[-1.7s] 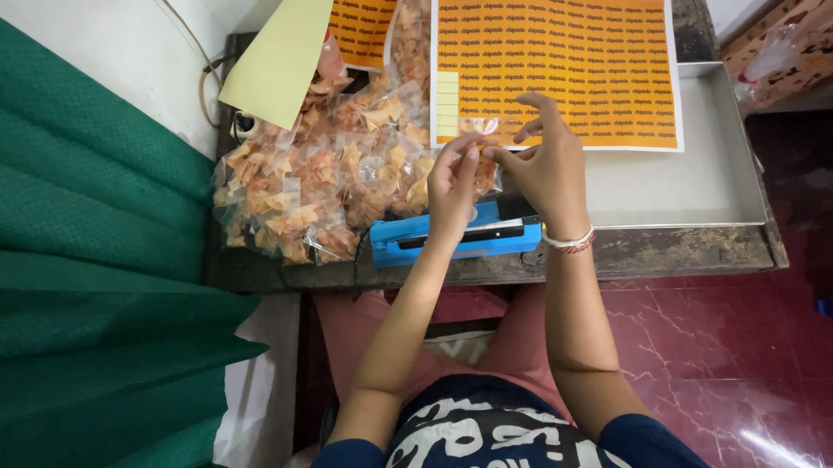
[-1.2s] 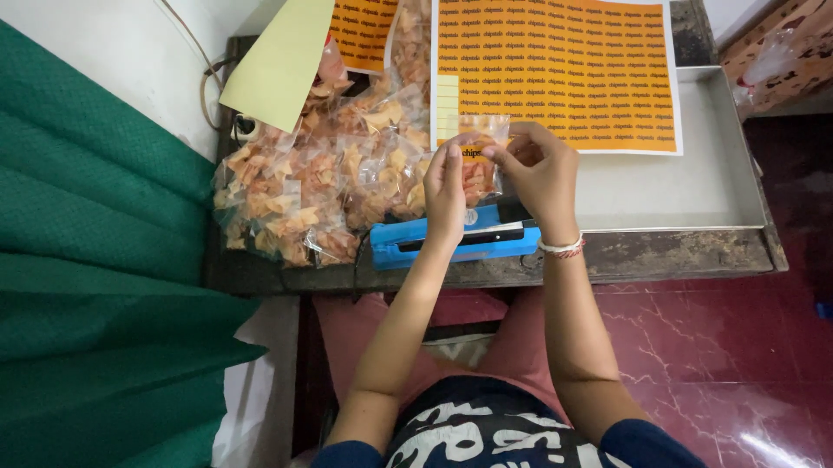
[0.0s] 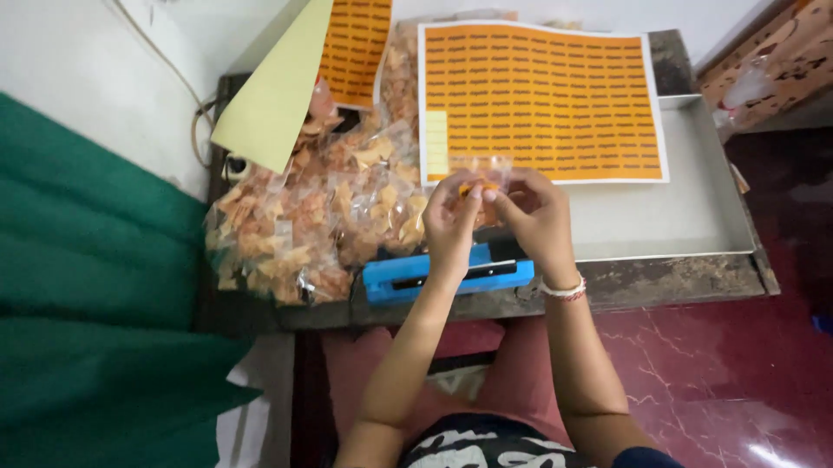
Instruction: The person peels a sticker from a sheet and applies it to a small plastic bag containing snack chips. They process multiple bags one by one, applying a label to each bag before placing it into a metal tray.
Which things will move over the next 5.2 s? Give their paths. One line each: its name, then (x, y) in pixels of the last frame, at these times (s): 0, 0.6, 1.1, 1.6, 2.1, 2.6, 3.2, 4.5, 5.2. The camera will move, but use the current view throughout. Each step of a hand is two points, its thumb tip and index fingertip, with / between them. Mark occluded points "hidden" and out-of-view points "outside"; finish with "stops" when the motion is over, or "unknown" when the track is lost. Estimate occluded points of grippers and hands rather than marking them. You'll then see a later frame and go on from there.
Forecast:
small clear bag of chips: (480, 192) (494, 185) (530, 171) (622, 222) (595, 221) (585, 204) (592, 177) hidden hidden
orange sticker sheet with white border: (539, 104) (539, 104) (539, 104) (539, 104) (542, 103) (539, 83) (521, 101) (529, 109) (530, 111)
left hand: (480, 185)/(472, 171) (492, 186)/(488, 167) (486, 188)/(499, 159) (426, 144)/(416, 140) (441, 142)/(439, 130) (439, 124)/(427, 106) (428, 147)/(415, 119) (433, 118)/(425, 109) (435, 119)/(428, 110)
right hand: (482, 192)/(494, 178) (483, 185)/(498, 176) (536, 168)/(549, 160) (638, 220)/(636, 217) (612, 217)/(614, 209) (599, 196)/(601, 189) (617, 170)/(622, 161) (435, 112)/(431, 105) (429, 111)/(430, 107)

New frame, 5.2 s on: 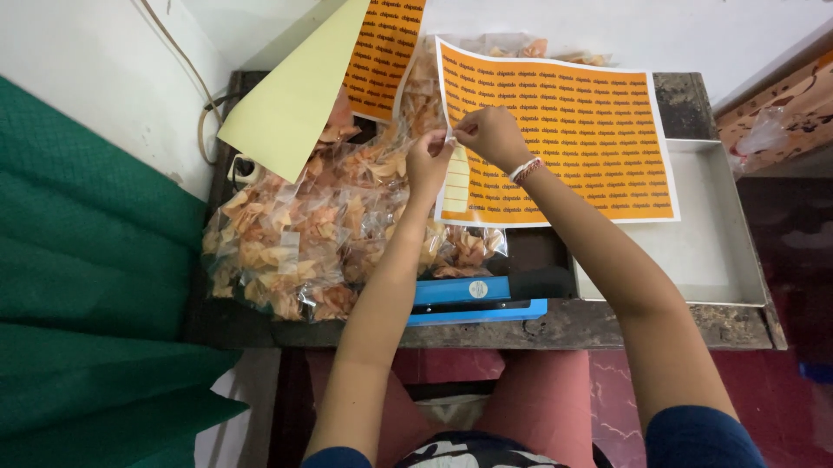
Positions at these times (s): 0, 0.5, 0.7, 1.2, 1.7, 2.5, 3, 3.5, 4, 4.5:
orange sticker sheet with white border: (554, 142) (554, 141) (553, 141) (553, 141) (552, 141) (547, 141) (546, 140) (547, 141) (548, 145) (545, 157)
small orange label sticker: (457, 140) (457, 140) (457, 140) (456, 134) (459, 127) (453, 125) (452, 123) (455, 125) (463, 123) (499, 168)
left hand: (457, 141)/(450, 131) (455, 141)/(449, 130) (455, 141)/(449, 129) (457, 140)/(451, 130) (453, 144)/(439, 120) (441, 139)/(438, 114) (441, 139)/(437, 112) (440, 140)/(435, 114) (438, 142)/(432, 126) (413, 206)/(393, 203)
right hand: (454, 135)/(455, 130) (448, 133)/(455, 130) (447, 132)/(455, 131) (451, 129)/(455, 127) (459, 126)/(459, 129) (460, 122)/(448, 112) (456, 122)/(444, 113) (462, 119)/(456, 117) (469, 121)/(469, 116) (502, 178)/(494, 158)

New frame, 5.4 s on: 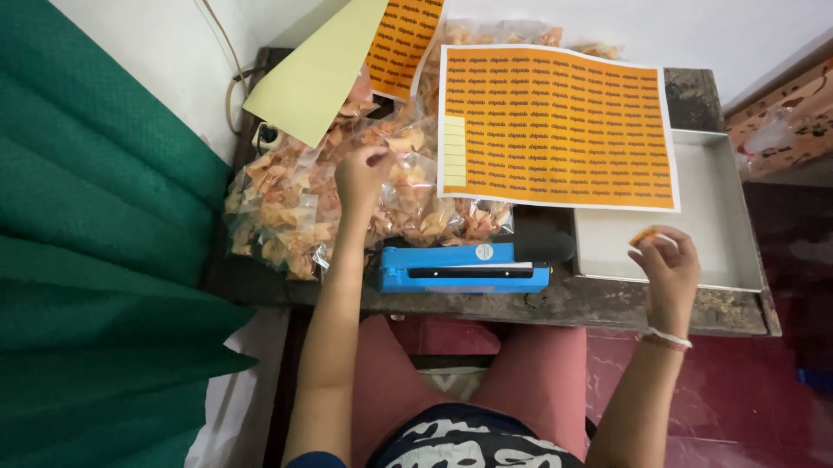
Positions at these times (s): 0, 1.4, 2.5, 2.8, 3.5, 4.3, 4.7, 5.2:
small orange label sticker: (643, 235) (523, 161) (504, 166) (503, 173) (500, 175) (504, 174) stops
small clear bag of chips: (394, 166) (501, 184) (494, 186) (493, 187) (496, 187) (500, 186) stops
left hand: (393, 154)/(391, 153) (474, 149)/(486, 143) (484, 166)/(486, 141) (482, 167)/(483, 141) (487, 171)/(487, 145) (486, 166)/(493, 142) (503, 175)/(494, 146) (494, 168)/(490, 145)
right hand: (643, 242)/(651, 235) (525, 165)/(530, 140) (517, 170)/(514, 136) (514, 173)/(515, 142) (515, 175)/(514, 142) (510, 174)/(516, 144) (508, 172)/(518, 141) (506, 171)/(527, 135)

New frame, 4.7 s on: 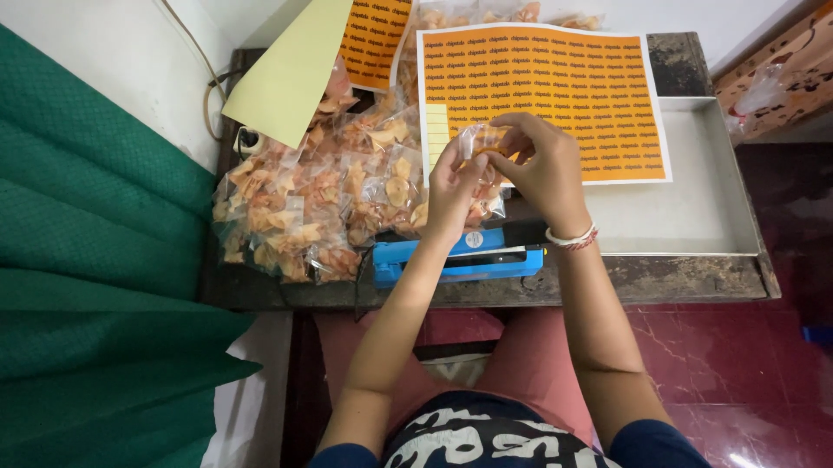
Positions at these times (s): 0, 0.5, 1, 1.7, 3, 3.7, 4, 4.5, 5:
small orange label sticker: (488, 153) (487, 156) (487, 156) (487, 156) (490, 156) (483, 159) (485, 160) (486, 160) (587, 138)
small clear bag of chips: (483, 169) (486, 167) (485, 166) (485, 167) (487, 169) (487, 168) (486, 171) (486, 169) (584, 142)
left hand: (485, 159)/(474, 130) (473, 153)/(469, 129) (475, 153)/(471, 131) (473, 153)/(469, 131) (482, 158)/(473, 133) (496, 160)/(472, 123) (482, 165)/(454, 122) (474, 161)/(451, 120) (471, 172)/(456, 147)
right hand: (488, 155)/(494, 122) (486, 155)/(503, 116) (486, 156)/(514, 123) (493, 147)/(502, 146) (498, 151)/(502, 143) (499, 147)/(503, 140) (497, 149)/(501, 143) (512, 148)/(504, 147) (601, 132)/(609, 135)

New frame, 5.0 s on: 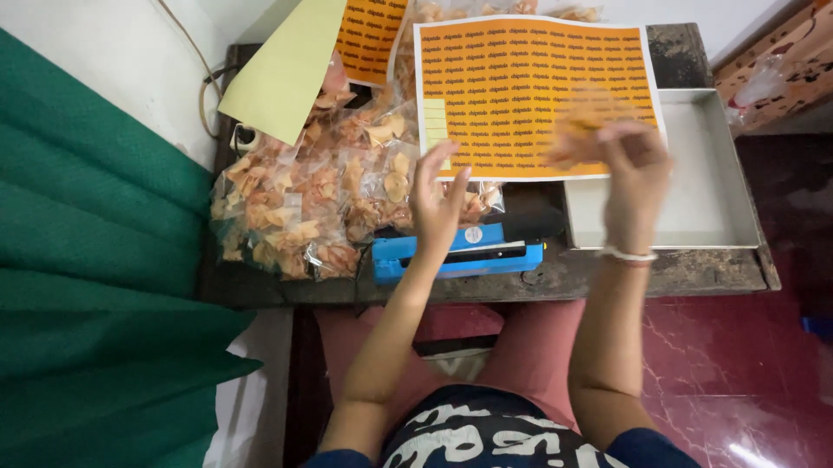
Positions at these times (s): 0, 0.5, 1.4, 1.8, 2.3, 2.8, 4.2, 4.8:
small orange label sticker: (586, 133) (621, 187) (597, 191) (597, 191) hidden hidden hidden hidden
small clear bag of chips: (583, 137) (617, 197) (593, 201) stops
left hand: (469, 168)/(453, 143) (446, 188)/(445, 190) (445, 192)/(444, 195) (441, 194)/(440, 206) (417, 134)/(414, 129) (427, 122)/(412, 102) (448, 106)/(439, 85) (446, 105)/(440, 85)
right hand: (600, 127)/(608, 129) (628, 193)/(633, 177) (625, 161)/(631, 149) (655, 129)/(653, 120) (634, 174)/(636, 166) (512, 129)/(506, 123) (447, 97)/(448, 102) (445, 97)/(449, 99)

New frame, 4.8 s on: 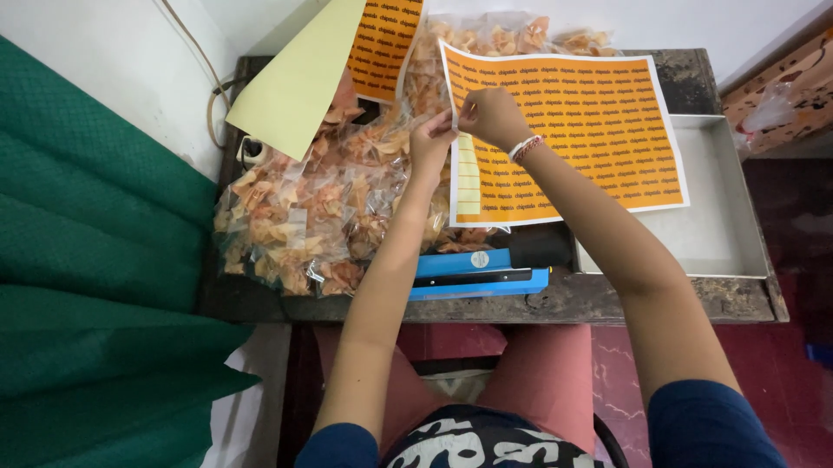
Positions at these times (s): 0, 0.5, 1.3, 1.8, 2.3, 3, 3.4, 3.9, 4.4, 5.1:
small orange label sticker: (463, 126) (465, 124) (465, 115) (464, 112) (475, 111) (496, 99) (494, 120) (567, 165) (627, 212) (638, 223)
small clear bag of chips: hidden hidden hidden hidden hidden hidden (283, 213) (283, 213) (282, 218) (324, 196)
left hand: (461, 128)/(455, 108) (459, 128)/(453, 107) (455, 129)/(451, 106) (456, 128)/(453, 105) (451, 130)/(447, 108) (441, 135)/(437, 114) (429, 116)/(404, 95) (315, 214)/(292, 204) (297, 239)/(277, 219) (290, 189)/(303, 180)
right hand: (459, 120)/(463, 122) (463, 119)/(465, 124) (473, 97)/(464, 100) (462, 111)/(462, 107) (479, 104)/(476, 102) (490, 95)/(493, 95) (497, 121)/(500, 118) (564, 159)/(575, 156) (623, 205)/(638, 207) (641, 214)/(655, 217)

